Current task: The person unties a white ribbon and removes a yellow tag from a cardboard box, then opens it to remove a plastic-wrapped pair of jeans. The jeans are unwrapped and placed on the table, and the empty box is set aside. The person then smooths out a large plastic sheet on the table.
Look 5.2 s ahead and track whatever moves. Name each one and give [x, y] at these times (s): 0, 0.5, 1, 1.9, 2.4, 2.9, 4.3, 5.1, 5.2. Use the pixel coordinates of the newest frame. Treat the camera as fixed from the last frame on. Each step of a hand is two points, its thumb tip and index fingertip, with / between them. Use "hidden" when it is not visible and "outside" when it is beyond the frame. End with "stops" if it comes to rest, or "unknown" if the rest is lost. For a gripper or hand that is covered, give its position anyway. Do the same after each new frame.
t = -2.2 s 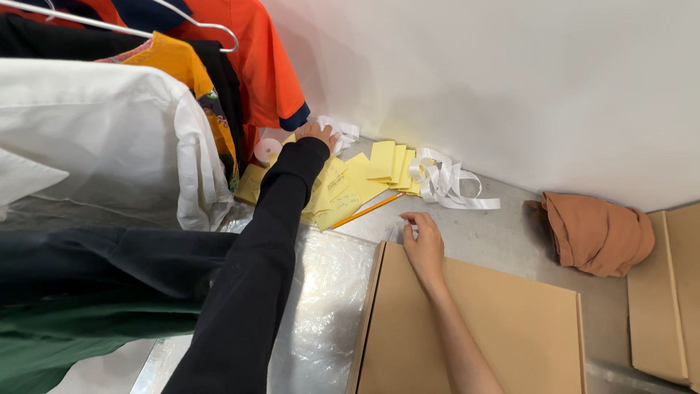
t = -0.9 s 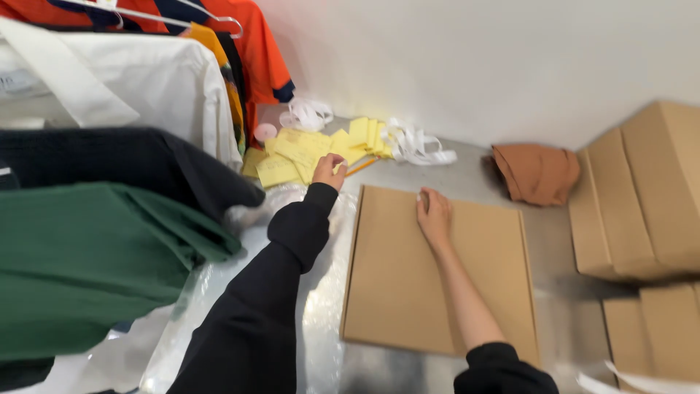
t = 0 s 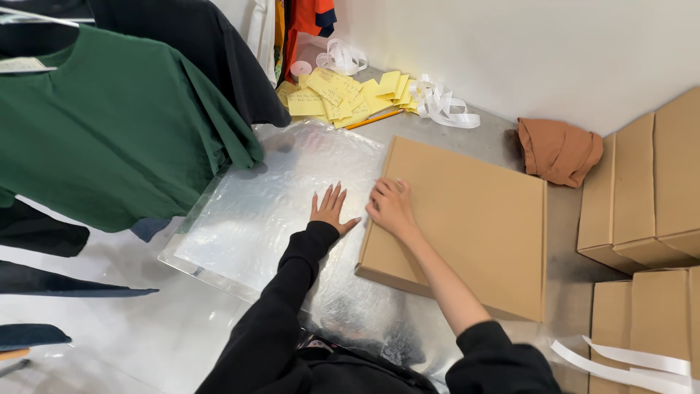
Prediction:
brown cardboard mailer box: [457, 224] [475, 230] [476, 229] [456, 225] [467, 224] [462, 235] [532, 222] stops
left hand: [361, 218]/[346, 192] [350, 221]/[344, 205] [350, 211]/[336, 194] [346, 221]/[356, 220] [362, 212]/[360, 207] [380, 234]/[361, 227] [438, 72]/[441, 79] [421, 207]/[401, 211] [422, 212]/[403, 210]
right hand: [370, 202]/[371, 201] [390, 209]/[389, 210] [388, 217]/[387, 214] [534, 283]/[524, 289] [550, 293]/[531, 293] [513, 313]/[516, 328] [683, 191]/[698, 185] [496, 263]/[519, 257] [497, 261]/[514, 258]

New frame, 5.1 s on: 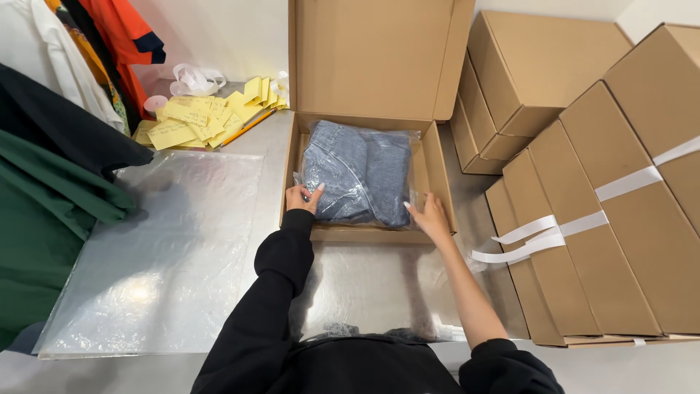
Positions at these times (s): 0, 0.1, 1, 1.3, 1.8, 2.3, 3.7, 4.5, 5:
brown cardboard mailer box: [370, 148] [370, 148] [370, 148] [370, 148] [370, 148] [370, 148] [372, 148] [374, 165] [362, 183]
folded blue jeans: [357, 173] [357, 174] [352, 176] [253, 168] [216, 236] [182, 238] stops
clear plastic zip bag: [358, 176] [358, 177] [352, 176] [255, 167] [219, 237] [183, 239] stops
left hand: [324, 186]/[309, 198] [327, 190]/[311, 196] [318, 182]/[311, 179] [206, 200]/[203, 206] [168, 262]/[132, 267] [306, 149]/[294, 144] [276, 126]/[265, 120] [281, 146]/[278, 128] [287, 200]/[281, 188]
right hand: [406, 206]/[424, 193] [406, 204]/[421, 197] [386, 183]/[391, 189] [287, 195]/[297, 200] [271, 272]/[283, 265] [402, 160]/[403, 158] [503, 128]/[482, 122] [505, 143]/[477, 147] [447, 212]/[463, 193]

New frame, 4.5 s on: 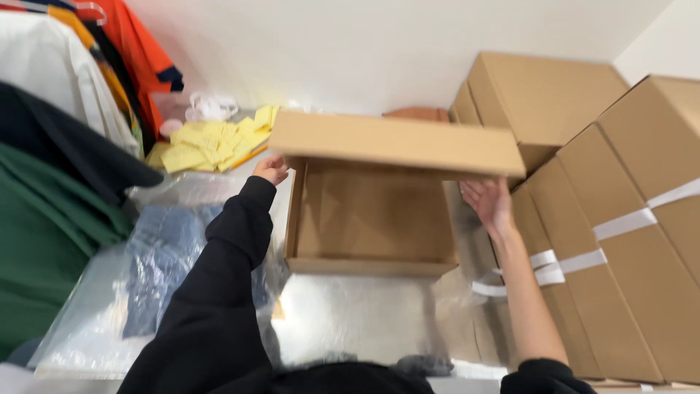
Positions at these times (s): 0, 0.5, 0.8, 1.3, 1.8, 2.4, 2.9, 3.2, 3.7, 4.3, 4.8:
brown cardboard mailer box: [377, 192] [365, 210] [365, 217] [367, 216] [367, 214] [367, 205] [372, 203] [382, 181] [486, 66] [556, 61] [568, 55]
left hand: [289, 168]/[287, 151] [291, 222]/[286, 209] [297, 247]/[272, 228] [303, 250]/[282, 245] [303, 249]/[282, 243] [302, 244]/[285, 242] [309, 220]/[294, 238] [306, 214]/[295, 223] [404, 100]/[387, 116] [502, 127]/[478, 112] [486, 147]/[485, 137]
right hand: [507, 174]/[479, 176] [449, 239]/[465, 221] [443, 262]/[457, 249] [443, 261]/[460, 253] [438, 255]/[456, 248] [376, 280]/[385, 233] [376, 269]/[392, 240] [421, 241]/[439, 225] [483, 183]/[512, 165] [503, 138]/[520, 124] [528, 142]/[538, 131]

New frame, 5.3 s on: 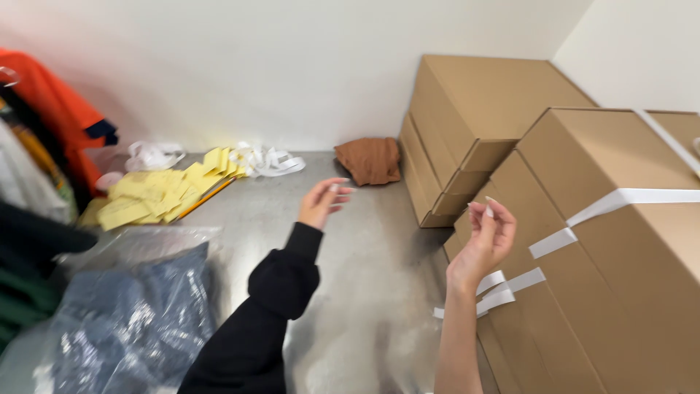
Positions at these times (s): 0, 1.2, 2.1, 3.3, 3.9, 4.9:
folded blue jeans: [137, 326] [162, 313] [328, 237] [337, 245] [329, 252] [317, 260]
clear plastic zip bag: [137, 326] [175, 310] [338, 236] [345, 247] [338, 255] [335, 254]
left hand: [336, 188]/[342, 180] [108, 377]/outside [318, 253]/[306, 244] [273, 273]/[262, 264] [234, 319]/[232, 304] [363, 291]/[366, 278]
right hand: [492, 211]/[493, 206] [209, 312]/[223, 306] [367, 262]/[369, 264] [379, 309]/[392, 274] [380, 324]/[376, 296] [380, 289]/[377, 285]

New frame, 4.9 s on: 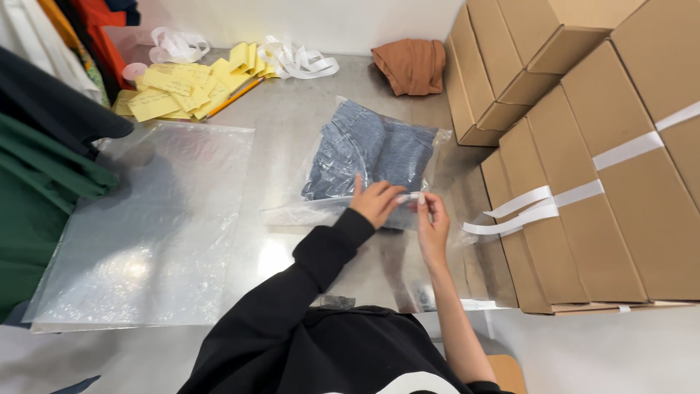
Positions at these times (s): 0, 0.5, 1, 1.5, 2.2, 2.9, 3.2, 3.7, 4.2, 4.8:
folded blue jeans: [370, 155] [370, 155] [370, 155] [370, 155] [370, 155] [370, 155] [370, 155] [356, 169] [357, 185] [280, 212]
clear plastic zip bag: [367, 170] [370, 168] [371, 174] [362, 170] [360, 171] [359, 169] [355, 168] [350, 181] [342, 193] [336, 193]
left hand: [401, 199]/[404, 188] [413, 192]/[401, 196] [275, 181]/[270, 186] [375, 206]/[374, 202] [368, 202]/[358, 218] [337, 209]/[336, 199] [340, 209]/[320, 209] [356, 182]/[356, 185] [344, 204]/[352, 188] [259, 203]/[255, 187]
right hand: [421, 196]/[417, 193] [427, 191]/[417, 196] [451, 192]/[441, 197] [408, 192]/[400, 199] [405, 193]/[398, 197] [351, 201]/[351, 179] [352, 192]/[337, 185] [402, 146]/[409, 148] [410, 175]/[425, 182] [416, 149]/[418, 152]

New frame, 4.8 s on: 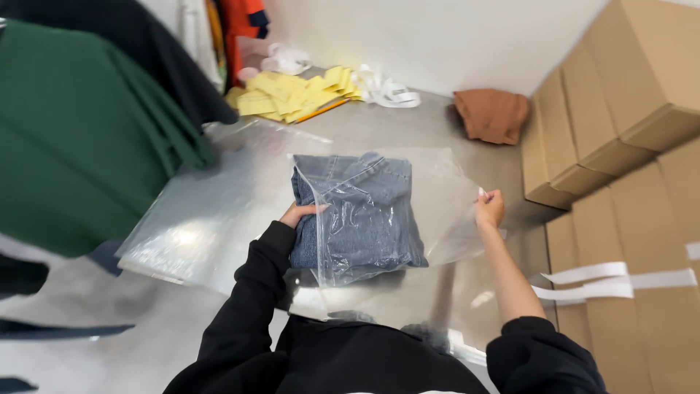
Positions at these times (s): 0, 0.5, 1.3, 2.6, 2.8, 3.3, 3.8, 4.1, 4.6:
folded blue jeans: [355, 217] [341, 231] [336, 251] [352, 261] [349, 260] [339, 254] [336, 255] [330, 250] [302, 233]
clear plastic zip bag: [392, 216] [404, 213] [410, 230] [427, 242] [426, 241] [423, 237] [419, 237] [421, 243] [420, 237]
left hand: [329, 205]/[327, 191] [321, 227]/[318, 199] [325, 235]/[328, 210] [338, 247]/[333, 226] [335, 249]/[329, 230] [323, 249]/[316, 228] [314, 250]/[309, 229] [302, 240]/[297, 221] [279, 224]/[270, 203]
right hand: [482, 192]/[484, 196] [491, 190]/[493, 192] [453, 186]/[462, 176] [363, 171]/[368, 175] [362, 170]/[365, 177] [371, 175]/[372, 176] [396, 180]/[396, 189] [416, 205]/[421, 213] [427, 198]/[432, 205]

